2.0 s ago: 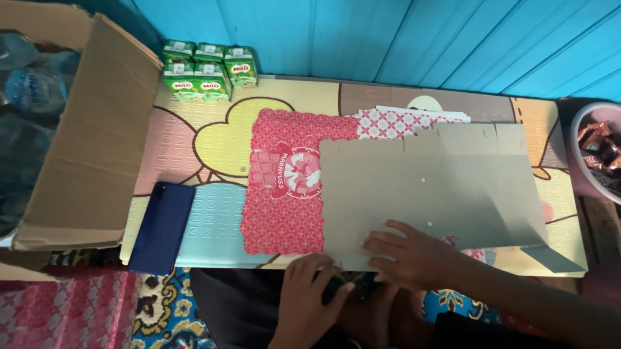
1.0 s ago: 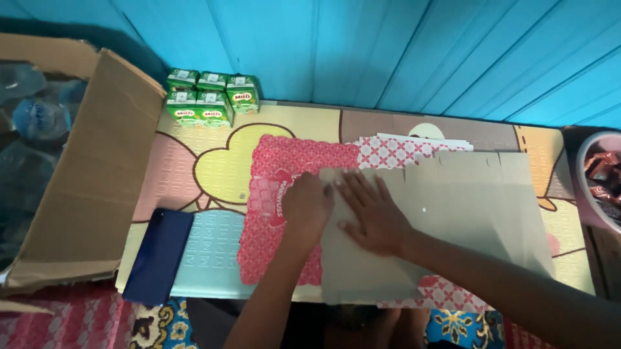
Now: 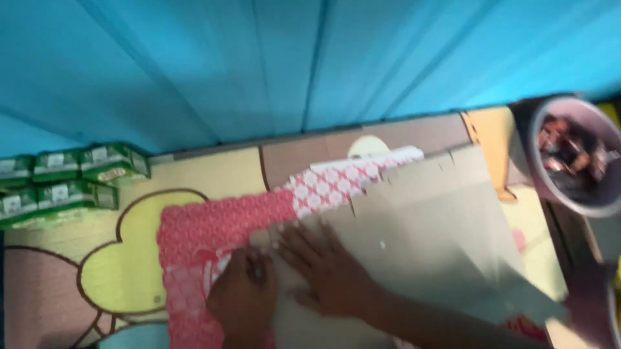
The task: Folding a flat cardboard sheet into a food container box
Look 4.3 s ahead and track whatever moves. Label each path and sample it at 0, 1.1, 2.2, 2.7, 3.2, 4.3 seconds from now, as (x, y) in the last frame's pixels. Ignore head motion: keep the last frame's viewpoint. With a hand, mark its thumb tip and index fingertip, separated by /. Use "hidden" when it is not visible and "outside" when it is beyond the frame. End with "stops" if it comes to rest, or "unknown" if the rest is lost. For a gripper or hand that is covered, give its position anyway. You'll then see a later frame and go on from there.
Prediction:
grey cardboard box blank with red patterned underside: (398, 267) (386, 185) (386, 185) (440, 192) (433, 187) (428, 184)
left hand: (262, 254)/(256, 264) (265, 250)/(254, 228) (295, 240)/(290, 218) (305, 215)/(298, 205) (328, 178)/(317, 179) (329, 166)/(319, 176)
right hand: (291, 295)/(277, 247) (569, 274)/(549, 262) (472, 344)/(486, 326) (348, 206)/(342, 178) (338, 194)/(332, 164) (338, 191)/(331, 163)

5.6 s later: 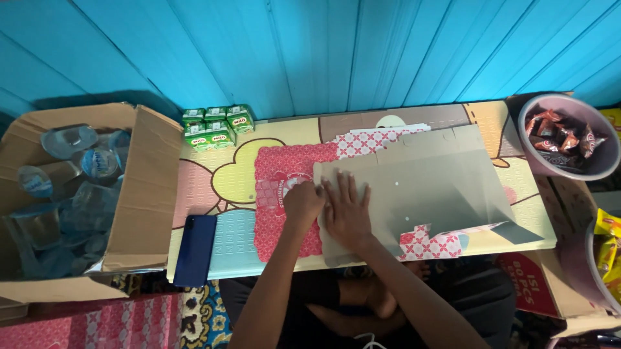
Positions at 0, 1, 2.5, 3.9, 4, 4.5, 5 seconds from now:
left hand: (323, 191)/(315, 197) (324, 192)/(316, 199) (324, 197)/(316, 205) (327, 206)/(318, 215) (329, 208)/(318, 217) (327, 211)/(320, 220) (327, 212)/(320, 223)

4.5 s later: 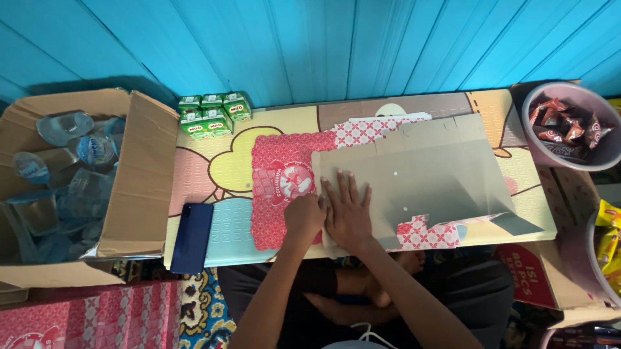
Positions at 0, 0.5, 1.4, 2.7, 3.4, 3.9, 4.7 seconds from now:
left hand: (324, 199)/(317, 209) (324, 201)/(317, 212) (325, 208)/(318, 217) (325, 214)/(319, 226) (327, 221)/(319, 233) (327, 224)/(320, 235) (328, 235)/(318, 244)

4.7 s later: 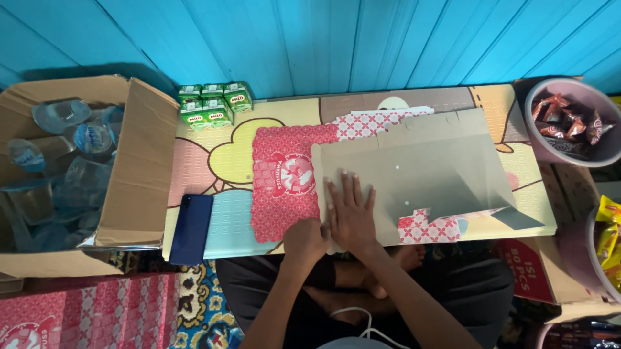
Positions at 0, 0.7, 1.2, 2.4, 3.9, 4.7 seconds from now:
left hand: (327, 228)/(318, 238) (326, 232)/(318, 241) (328, 231)/(320, 244) (327, 223)/(321, 236) (317, 190)/(316, 199) (314, 159)/(313, 174)
right hand: (330, 206)/(326, 181) (331, 207)/(327, 182) (336, 223)/(328, 196) stops

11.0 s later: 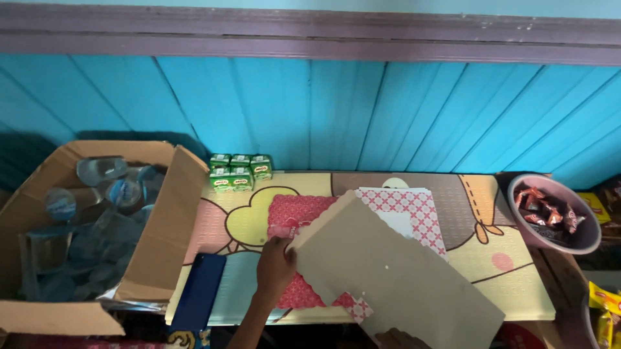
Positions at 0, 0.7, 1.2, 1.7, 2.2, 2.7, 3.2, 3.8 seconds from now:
left hand: (291, 249)/(292, 239) (291, 252)/(292, 244) (293, 250)/(296, 240) (294, 254)/(303, 249) (296, 246)/(302, 239) (304, 251)/(304, 253) (305, 240)/(307, 235) (312, 240)/(316, 230)
right hand: (379, 346)/(377, 342) (328, 272)/(320, 259) (313, 274)/(302, 260) (313, 274)/(303, 258) (315, 274)/(305, 257) (317, 272)/(308, 250) (324, 263)/(320, 249) (326, 261)/(319, 243)

